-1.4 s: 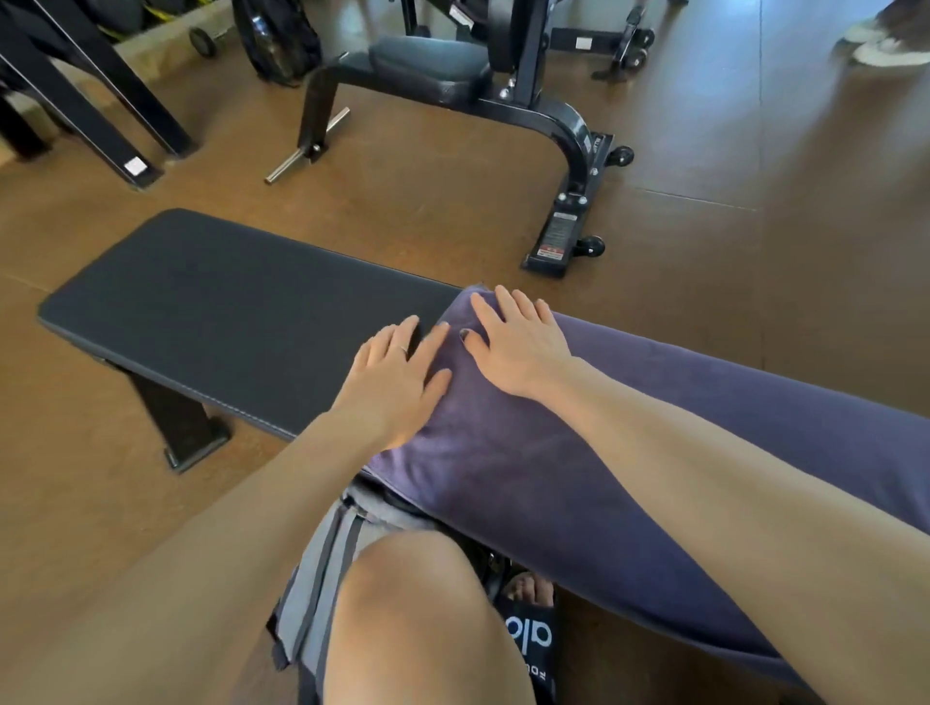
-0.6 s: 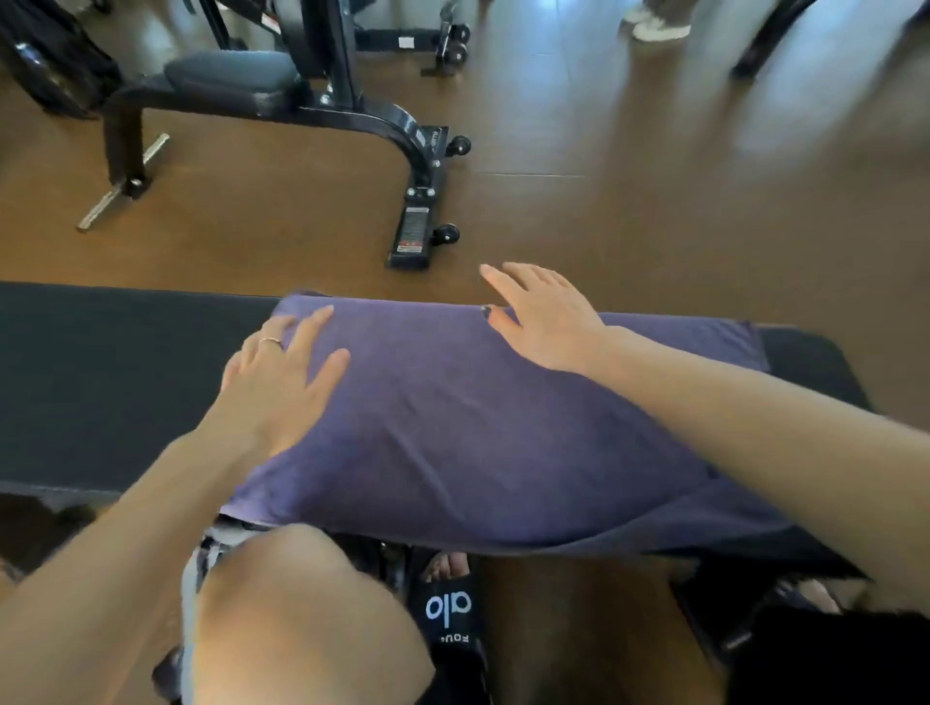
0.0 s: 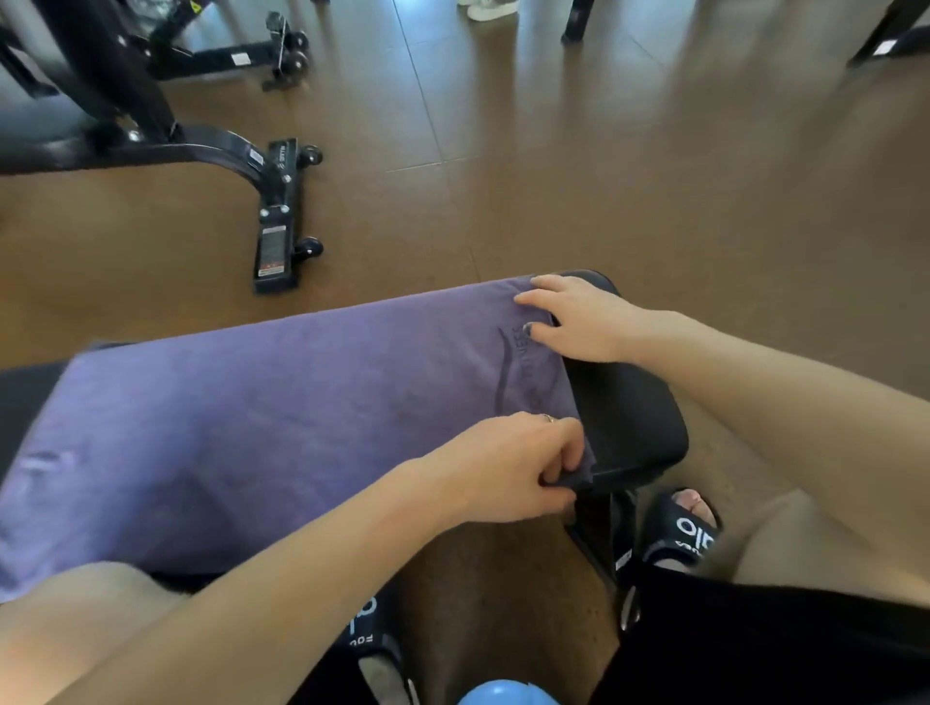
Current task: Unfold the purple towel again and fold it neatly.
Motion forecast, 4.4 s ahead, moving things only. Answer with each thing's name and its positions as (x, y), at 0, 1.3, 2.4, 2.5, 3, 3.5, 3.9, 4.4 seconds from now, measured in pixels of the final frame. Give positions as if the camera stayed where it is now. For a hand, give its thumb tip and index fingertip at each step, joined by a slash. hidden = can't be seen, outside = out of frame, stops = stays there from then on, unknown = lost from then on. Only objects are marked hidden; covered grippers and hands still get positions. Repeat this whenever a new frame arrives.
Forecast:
purple towel: (305, 429) (314, 417) (307, 423) (280, 428) (251, 426) (255, 447) (257, 454) (220, 426)
left hand: (573, 489)/(564, 472) (532, 384)/(499, 313) (552, 434)/(548, 408) (459, 414)/(446, 408) outside outside outside outside
right hand: (528, 325)/(518, 291) (521, 294)/(521, 260) (501, 238)/(493, 229) (473, 227)/(458, 219) (157, 246)/(138, 242) (91, 333)/(85, 339) (91, 347)/(91, 349) (100, 263)/(103, 263)

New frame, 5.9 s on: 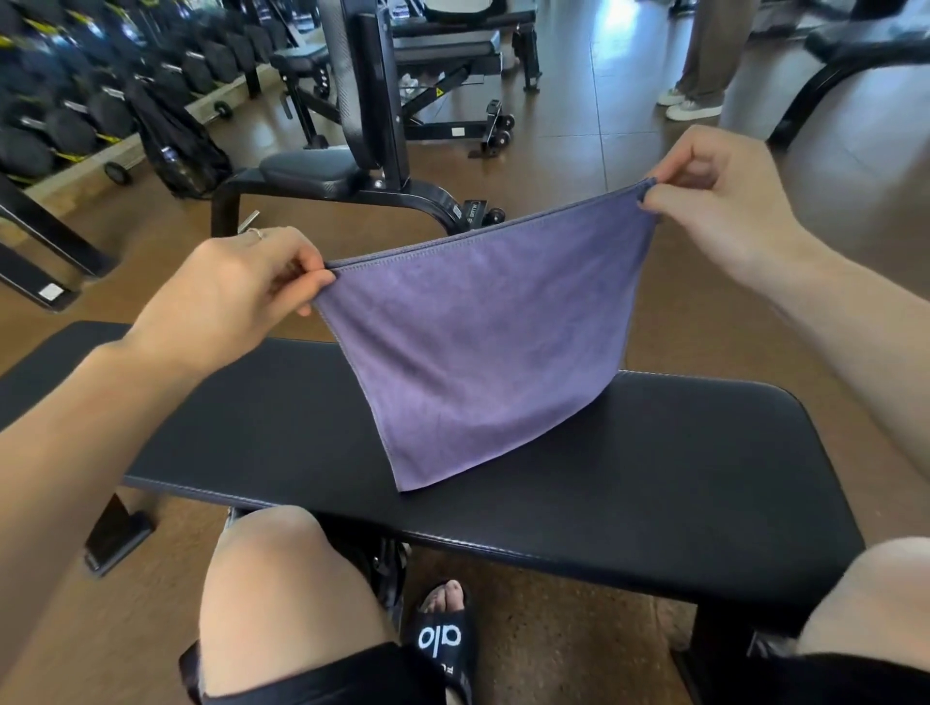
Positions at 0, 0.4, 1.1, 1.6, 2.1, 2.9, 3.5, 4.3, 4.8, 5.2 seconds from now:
purple towel: (487, 334) (484, 334) (519, 213) (525, 408) (522, 452) (535, 458) (536, 459) (528, 449) (463, 443) (443, 449)
left hand: (327, 277)/(314, 276) (323, 267)/(324, 257) (357, 126)/(349, 119) (401, 428)/(391, 438) (385, 538)/(385, 535) (516, 447)/(507, 394) (533, 446)/(514, 399) (671, 572)/(676, 550) (432, 501)/(417, 520) (400, 529)/(389, 547)
right hand: (645, 201)/(660, 186) (650, 202)/(624, 187) (696, 90)/(689, 76) (653, 478)/(663, 480) (638, 566)/(649, 568) (567, 410)/(570, 367) (631, 358)/(631, 370) (641, 357)/(636, 347) (498, 310)/(490, 293) (454, 347)/(443, 337)

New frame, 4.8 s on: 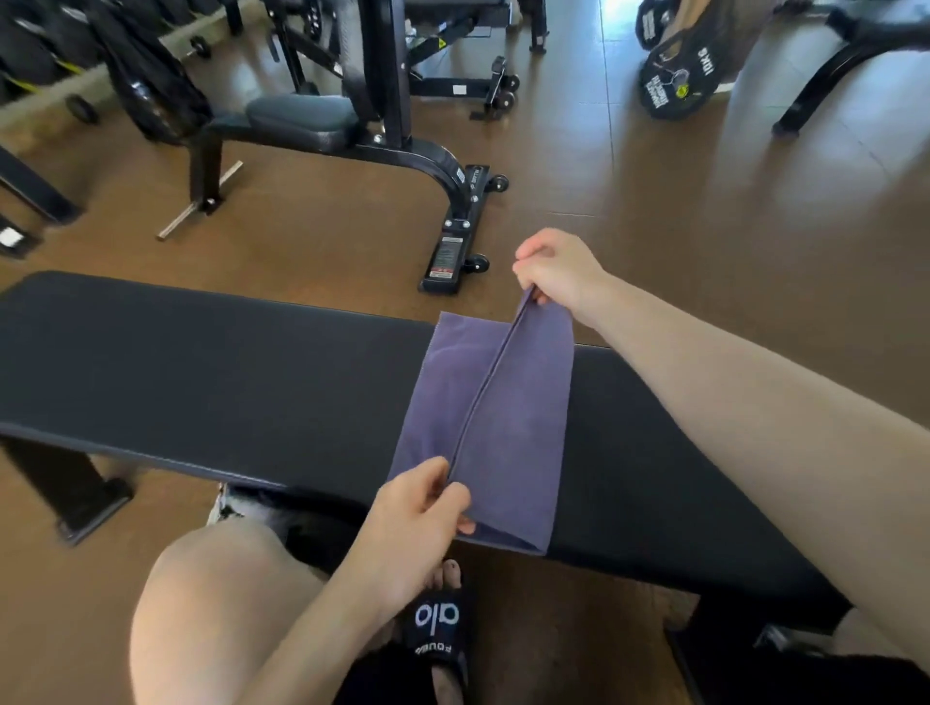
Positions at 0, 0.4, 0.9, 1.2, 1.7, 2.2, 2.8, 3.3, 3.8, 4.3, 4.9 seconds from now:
purple towel: (494, 429) (468, 433) (455, 430) (448, 427) (447, 434) (458, 415) (458, 415) (458, 415) (458, 415) (470, 418) (474, 421)
left hand: (455, 489)/(441, 511) (417, 517)/(406, 537) (394, 510)/(376, 534) (387, 509)/(367, 536) (367, 501)/(366, 527) (401, 384)/(388, 390) (422, 357)/(416, 354) (417, 365)/(415, 361) (430, 492)/(437, 474) (409, 535)/(428, 478) (416, 509)/(430, 489)
right hand: (524, 283)/(517, 263) (471, 320)/(459, 309) (457, 313)/(450, 312) (451, 310)/(441, 308) (428, 339)/(429, 313) (475, 353)/(486, 316) (487, 381)/(507, 340) (448, 445)/(458, 395) (495, 549)/(469, 484) (491, 538)/(479, 490) (535, 506)/(519, 483)

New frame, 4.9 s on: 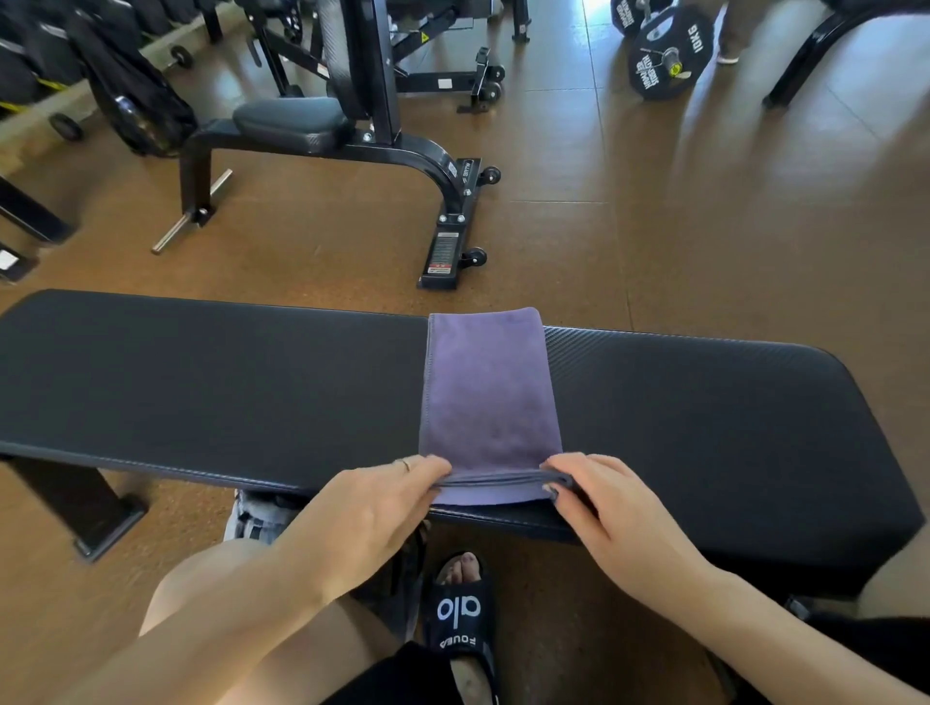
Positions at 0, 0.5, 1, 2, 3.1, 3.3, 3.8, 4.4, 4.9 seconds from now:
purple towel: (490, 407) (489, 391) (488, 393) (486, 394) (481, 387) (481, 384) (481, 383) (481, 380) (476, 400)
left hand: (434, 501)/(447, 481) (440, 433)/(448, 438) (435, 423)/(421, 448) (420, 436)/(417, 411) (423, 422)/(440, 419) (428, 404)/(433, 396) (430, 413)/(425, 393) (432, 448)/(444, 419) (415, 402)/(424, 390)
right hand: (553, 491)/(535, 469) (542, 435)/(534, 424) (549, 440)/(543, 436) (539, 430)/(542, 425) (555, 414)/(561, 435) (552, 397)/(562, 430) (542, 396)/(549, 387) (539, 424)/(523, 403) (537, 376)/(526, 371)

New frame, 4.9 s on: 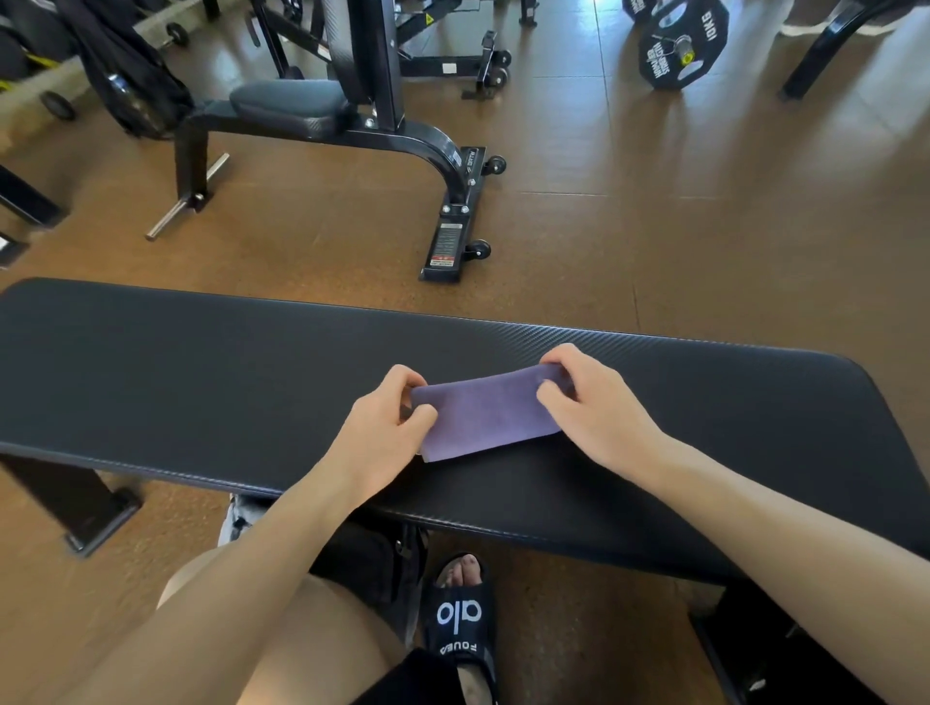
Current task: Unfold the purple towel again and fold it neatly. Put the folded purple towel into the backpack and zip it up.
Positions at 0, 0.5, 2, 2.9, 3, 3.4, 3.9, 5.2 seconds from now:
purple towel: (488, 413) (484, 409) (442, 454) (207, 619) (186, 594) (174, 544) (72, 608) outside
gray backpack: (363, 567) (363, 567) (363, 567) (363, 567) (363, 567) (273, 682) (243, 694) (186, 688)
left hand: (420, 407)/(429, 395) (426, 405)/(428, 393) (403, 396)/(415, 392) (165, 516)/(178, 450) (161, 502)/(139, 426) (219, 582)/(229, 517) (222, 648)/(215, 637) (129, 673)/(147, 563)
right hand: (550, 383)/(538, 377) (536, 373)/(530, 370) (519, 390)/(519, 374) (232, 503)/(254, 482) (208, 495)/(228, 471) (225, 439)/(240, 427) (182, 484)/(204, 479) (224, 699)/(208, 688)

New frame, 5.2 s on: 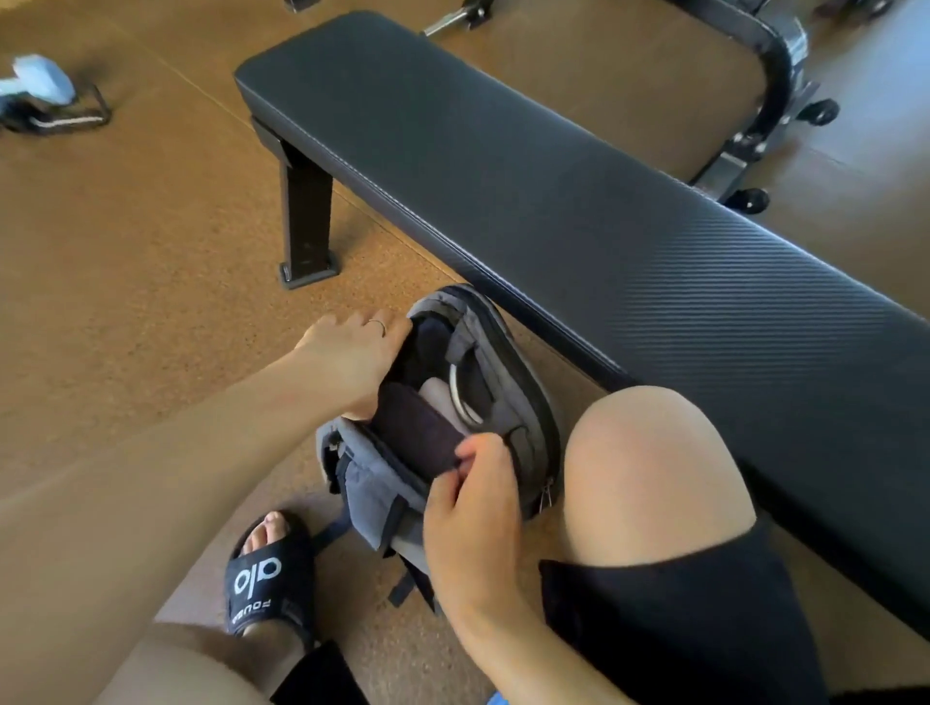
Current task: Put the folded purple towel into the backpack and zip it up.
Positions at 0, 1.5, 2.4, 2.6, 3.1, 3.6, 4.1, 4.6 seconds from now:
gray backpack: (436, 436) (443, 456) (437, 447) (437, 448) (444, 449) (436, 453) (435, 454) (421, 448)
left hand: (366, 395)/(401, 318) (460, 477)/(488, 444) (482, 492)/(498, 437) (484, 475)/(505, 446) (491, 459)/(493, 444) (479, 415)/(467, 413) (508, 415)/(489, 406) (468, 363)/(453, 368)
right hand: (451, 464)/(446, 447) (500, 500)/(490, 531) (483, 468)/(470, 494) (476, 469)/(465, 471) (482, 485)/(504, 469) (490, 484)/(489, 478) (480, 445)/(484, 429) (490, 461)/(495, 461)

